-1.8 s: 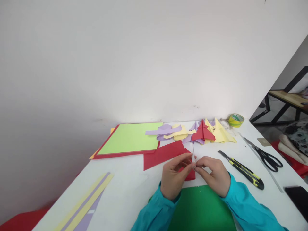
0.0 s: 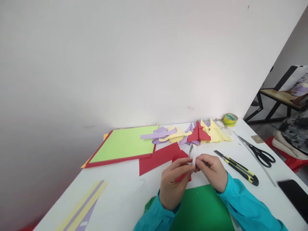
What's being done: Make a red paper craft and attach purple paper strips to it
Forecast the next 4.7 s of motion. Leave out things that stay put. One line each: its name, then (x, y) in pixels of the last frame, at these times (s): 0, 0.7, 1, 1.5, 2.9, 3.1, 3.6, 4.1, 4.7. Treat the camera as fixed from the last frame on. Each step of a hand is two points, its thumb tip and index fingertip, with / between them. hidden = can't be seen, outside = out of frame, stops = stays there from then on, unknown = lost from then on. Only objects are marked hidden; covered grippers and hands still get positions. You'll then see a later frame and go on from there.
thin white tape roll: (192, 153) (190, 151) (191, 153) (190, 160) (202, 156) (204, 157) (216, 155) (209, 157) (200, 170)
black-handled scissors: (257, 151) (251, 147) (252, 148) (250, 142) (212, 139) (217, 139) (235, 136) (223, 140) (205, 149)
left hand: (192, 169)/(196, 169) (189, 170)/(193, 169) (190, 169)/(194, 169) (190, 176)/(192, 175) (192, 171)/(193, 176) (198, 175)/(195, 167) (166, 169)/(165, 172) unknown
right hand: (196, 159)/(194, 168) (259, 154)/(258, 152) (260, 157)/(260, 156) (250, 149)/(251, 148) (199, 158)/(210, 151) (203, 157)/(211, 150) (217, 152)/(224, 147) (208, 157)/(216, 150) (196, 165)/(208, 158)

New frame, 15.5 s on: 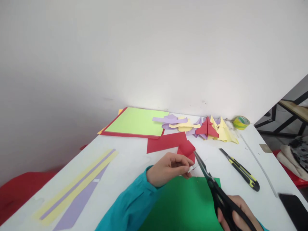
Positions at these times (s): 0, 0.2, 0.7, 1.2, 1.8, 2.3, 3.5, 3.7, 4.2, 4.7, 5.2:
thin white tape roll: (193, 167) (198, 163) (202, 164) (204, 166) (235, 150) (250, 154) stops
black-handled scissors: (215, 189) (231, 177) (261, 153) (261, 152) (264, 156) stops
folded red paper craft: (187, 151) (187, 151) (187, 151) (187, 151) (187, 151) (187, 151) (187, 151) (185, 154) (191, 158) stops
small white piece of tape: hidden hidden hidden hidden (195, 171) (190, 168) (197, 163) (197, 163) (191, 170) stops
left hand: (193, 170)/(189, 173) (194, 169)/(190, 173) (197, 171)/(194, 179) (201, 172)/(197, 177) (197, 169)/(195, 178) (191, 169)/(191, 171) (188, 169)/(189, 173) (186, 162)/(186, 164) (189, 170)/(190, 171) stops
right hand: (233, 214)/(218, 220) (238, 197)/(225, 198) (264, 161)/(267, 163) (261, 159)/(262, 157) (244, 150)/(242, 149) (237, 157)/(237, 159) (199, 165)/(200, 167) (198, 164)/(198, 168) (192, 170)/(192, 176) stops

